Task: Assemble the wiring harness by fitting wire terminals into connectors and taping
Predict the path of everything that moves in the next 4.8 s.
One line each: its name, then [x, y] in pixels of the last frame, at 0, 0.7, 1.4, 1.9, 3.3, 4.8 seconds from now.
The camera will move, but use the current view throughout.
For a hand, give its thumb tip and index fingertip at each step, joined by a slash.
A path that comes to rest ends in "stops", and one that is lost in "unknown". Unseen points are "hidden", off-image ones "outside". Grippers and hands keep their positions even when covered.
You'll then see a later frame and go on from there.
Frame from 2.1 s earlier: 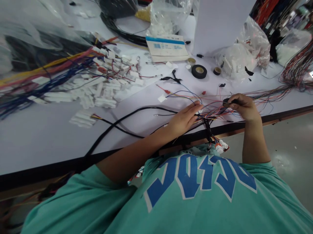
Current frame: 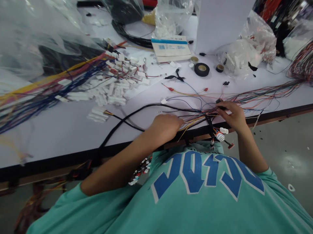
black tape roll: [221, 103] hidden hidden hidden [212, 96] [212, 96]
left hand: [174, 126]/[178, 126] [179, 119]/[176, 114] [176, 113]/[176, 106] [177, 106]/[177, 100] [178, 105]/[176, 93] [178, 107]/[175, 100]
right hand: [218, 110]/[213, 107] [208, 114]/[203, 114] [205, 95]/[202, 87] [200, 98]/[196, 97] [181, 105]/[183, 114] [180, 109]/[180, 114]

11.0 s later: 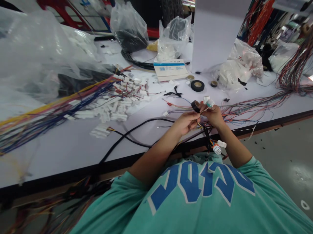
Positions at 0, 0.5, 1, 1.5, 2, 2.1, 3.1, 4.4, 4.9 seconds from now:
black tape roll: [196, 106] [193, 108] [196, 106] [207, 116] hidden hidden hidden [190, 126] [190, 127]
multicolored wiring harness with white connectors: [204, 125] [203, 125] [204, 125] [203, 123] [198, 118] [198, 118] [201, 124] stops
left hand: [203, 115]/[198, 117] [204, 114]/[199, 115] [202, 116]/[197, 114] [202, 114]/[199, 115] [197, 113]/[194, 114] [195, 113]/[193, 115] [193, 120]/[191, 121] [192, 116]/[190, 116] [196, 119]/[193, 119]
right hand: [198, 112]/[202, 115] [200, 115]/[200, 112] [201, 107]/[203, 111] [200, 108]/[203, 110] [192, 108]/[196, 111] [191, 109]/[195, 112] [188, 118]/[183, 116] [193, 123]/[189, 123] [194, 124]/[191, 121]

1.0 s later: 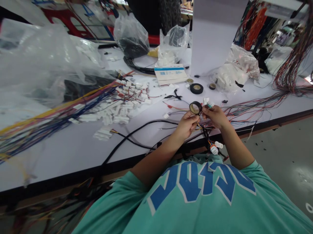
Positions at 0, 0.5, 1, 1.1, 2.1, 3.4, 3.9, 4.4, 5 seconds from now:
black tape roll: [195, 108] [206, 117] hidden hidden hidden [190, 127] [190, 128] [199, 123] [201, 122]
multicolored wiring harness with white connectors: [203, 126] [202, 124] [198, 119] [198, 120] [200, 125] [202, 126] stops
left hand: [201, 117]/[197, 115] [201, 115]/[198, 116] [196, 114]/[193, 116] [195, 115]/[192, 116] [192, 121]/[191, 122] [191, 118]/[190, 118] [195, 120]/[192, 121] [194, 121]/[192, 124] [196, 120]/[196, 121]
right hand: [200, 108]/[202, 113] [199, 109]/[202, 111] [191, 109]/[195, 112] [190, 110]/[194, 113] [187, 120]/[183, 118] [193, 124]/[189, 124] [193, 125]/[190, 122] [197, 132]/[194, 128] [201, 123]/[197, 123]

